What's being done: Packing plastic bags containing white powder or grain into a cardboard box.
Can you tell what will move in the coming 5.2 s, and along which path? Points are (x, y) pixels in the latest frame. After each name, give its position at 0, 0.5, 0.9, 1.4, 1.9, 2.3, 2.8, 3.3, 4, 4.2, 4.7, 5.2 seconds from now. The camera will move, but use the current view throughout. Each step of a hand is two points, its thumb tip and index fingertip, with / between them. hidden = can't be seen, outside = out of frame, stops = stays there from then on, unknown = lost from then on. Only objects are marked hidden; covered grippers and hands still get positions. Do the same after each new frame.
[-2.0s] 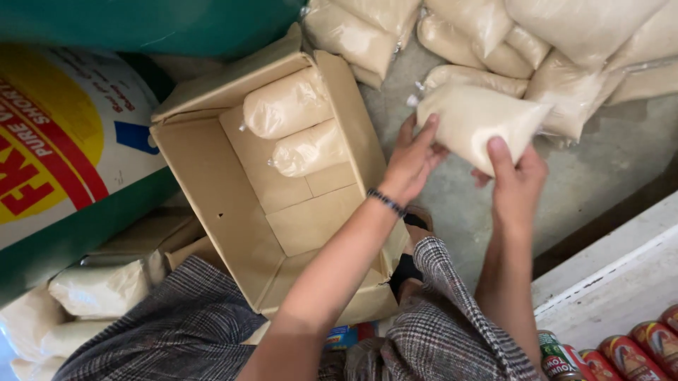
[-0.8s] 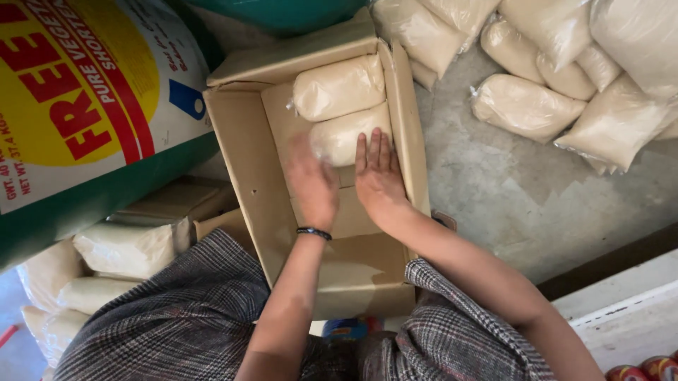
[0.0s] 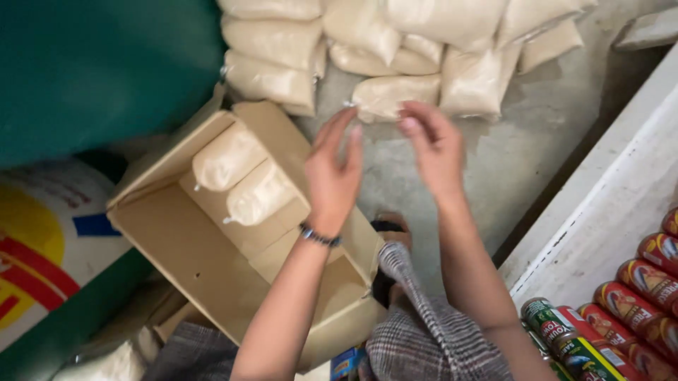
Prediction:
plastic bag of off-white grain: (445, 17) (427, 20) (432, 46) (321, 195) (278, 250) (295, 222) (301, 220) (301, 220) (301, 220) (301, 220) (301, 220) hidden
plastic bag of off-white grain: (477, 79) (477, 79) (477, 79) (477, 79) (477, 79) (477, 79) (477, 79) (495, 74) (515, 126) (460, 186) (256, 288) (281, 234)
left hand: (356, 132)/(352, 110) (394, 27)/outside (409, 45)/(384, 29) (290, 218)/(261, 198) (256, 260)/(253, 253) (272, 238)/(270, 233) (370, 150)/(371, 136) (471, 122)/(454, 96) (454, 182)/(448, 186) (374, 206)/(343, 161) (244, 284)/(226, 278) (276, 245)/(238, 238)
right hand: (409, 121)/(407, 105) (457, 36)/(470, 19) (450, 61)/(454, 55) (356, 198)/(377, 123) (311, 274)/(286, 239) (317, 252)/(305, 229) (450, 135)/(454, 123) (506, 107)/(515, 101) (527, 155)/(569, 137) (496, 212)/(529, 177) (286, 304)/(268, 268) (303, 289)/(289, 254)

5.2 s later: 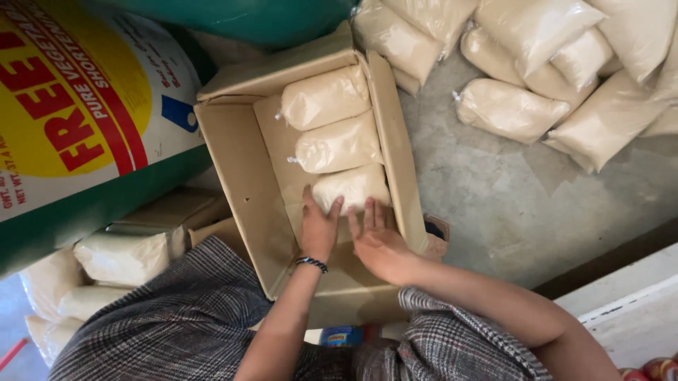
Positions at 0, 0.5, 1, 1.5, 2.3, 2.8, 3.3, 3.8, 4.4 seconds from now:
plastic bag of off-white grain: (351, 189) (332, 195) stops
plastic bag of off-white grain: (511, 110) (511, 110) (512, 102) (502, 110) (433, 170) (327, 250) (342, 231) (325, 225) (348, 255)
left hand: (341, 200)/(304, 185) (362, 169)/(357, 172) (479, 104)/(459, 83) (471, 114)/(448, 93) (403, 195)/(375, 155) (316, 258)/(298, 242) (346, 247)/(320, 219) (343, 235)/(310, 213) (358, 271)/(340, 240)
right hand: (357, 249)/(351, 212) (381, 241)/(363, 222) (546, 117)/(568, 97) (521, 126)/(545, 117) (462, 173)/(487, 146) (342, 253)/(338, 217) (356, 250)/(349, 225) (329, 253)/(311, 232) (456, 289)/(482, 216)

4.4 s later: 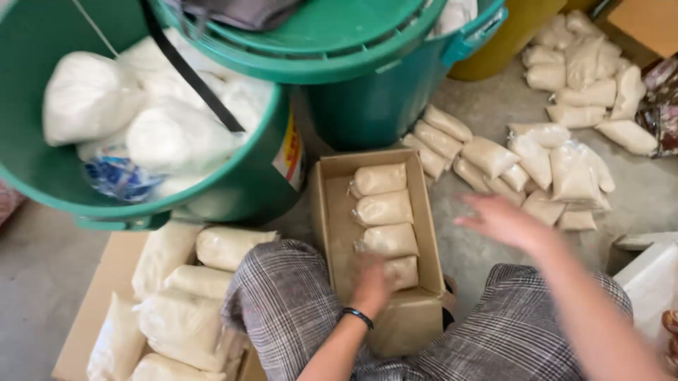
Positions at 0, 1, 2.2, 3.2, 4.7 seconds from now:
open cardboard box: (379, 241) (358, 237) (343, 224) (339, 231) (333, 227)
left hand: (396, 277)/(382, 258) (320, 268)/(314, 266) (319, 263)/(307, 262) (395, 295)/(387, 281) (383, 284)/(385, 283)
right hand: (455, 224)/(455, 196) (416, 239)/(412, 222) (401, 234)/(396, 216) (401, 230)/(402, 218) (397, 238)/(403, 221)

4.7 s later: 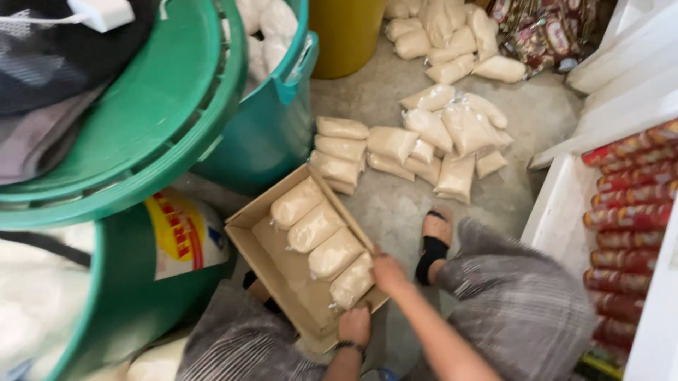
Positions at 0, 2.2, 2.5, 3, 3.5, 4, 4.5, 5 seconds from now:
open cardboard box: (307, 257) (322, 259) (324, 256) (342, 219) (369, 223) stops
plastic bag of off-white grain: (342, 128) (342, 128) (342, 128) (342, 128) (342, 128) (408, 139) (427, 133) (437, 196)
left hand: (363, 310)/(365, 309) (374, 324)/(376, 319) (373, 315)/(374, 316) (387, 286)/(387, 288) (412, 217)/(411, 211) (391, 147)/(377, 138) (413, 145)/(411, 140) (442, 236)/(443, 220)
right hand: (371, 265)/(377, 246) (373, 363)/(376, 358) (364, 356)/(366, 352) (433, 303)/(439, 298) (461, 181)/(457, 169) (436, 166)/(427, 141) (454, 159)/(448, 150) (447, 193)/(432, 200)

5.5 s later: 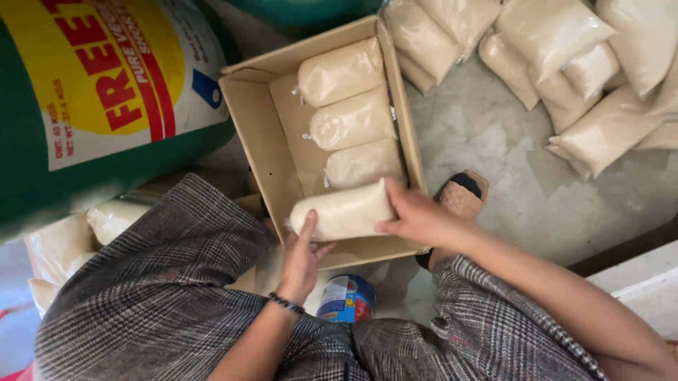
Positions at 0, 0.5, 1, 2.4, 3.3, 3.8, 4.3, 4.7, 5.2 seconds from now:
plastic bag of off-white grain: (342, 213) (368, 221) (372, 218) (367, 220) (367, 220) (367, 220) (367, 220) (367, 220) hidden
plastic bag of off-white grain: (549, 34) (549, 34) (549, 34) (549, 34) (516, 135) (368, 229) (369, 247) stops
left hand: (309, 216)/(317, 214) (351, 242)/(344, 233) (351, 231)/(341, 211) (455, 123)/(456, 116) (445, 126)/(466, 133) (345, 236)/(332, 212) (352, 259)/(334, 237) (352, 258)/(342, 237) (384, 267)/(364, 221)
right hand: (376, 226)/(376, 184) (414, 247)/(388, 215) (397, 241)/(383, 220) (504, 106)/(497, 111) (544, 157)/(536, 175) (397, 226)/(392, 198) (401, 257)/(380, 233) (395, 258)/(379, 234) (380, 253)/(376, 221)

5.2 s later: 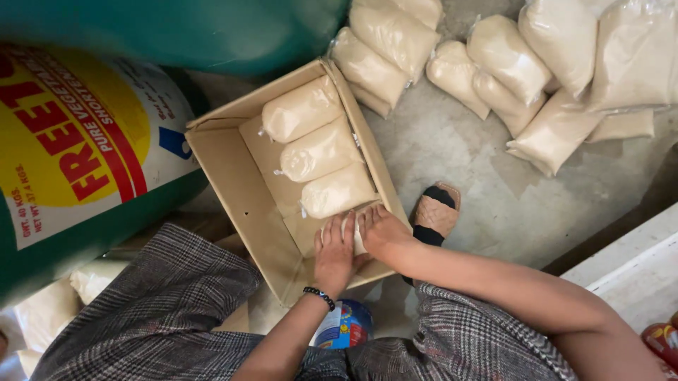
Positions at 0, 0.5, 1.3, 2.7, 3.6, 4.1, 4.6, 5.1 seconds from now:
plastic bag of off-white grain: (358, 233) (376, 222) stops
plastic bag of off-white grain: (392, 34) (392, 34) outside (347, 170) (363, 184) stops
plastic bag of off-white grain: (369, 67) (369, 67) (369, 67) (369, 67) (369, 67) (392, 41) (420, 60) (494, 101)
left hand: (371, 256)/(350, 212) (369, 174)/(359, 150) (447, 20)/(448, 34) (335, 182)/(315, 170) (375, 170)/(362, 146) (367, 8)/outside (410, 45)/(388, 25) (467, 142)/(435, 103)
right hand: (367, 242)/(362, 211) (396, 169)/(389, 160) (465, 9)/(459, 37) (369, 198)/(364, 168) (399, 170)/(387, 148) (426, 90)/(425, 73) (431, 79)/(430, 81) (515, 100)/(536, 80)

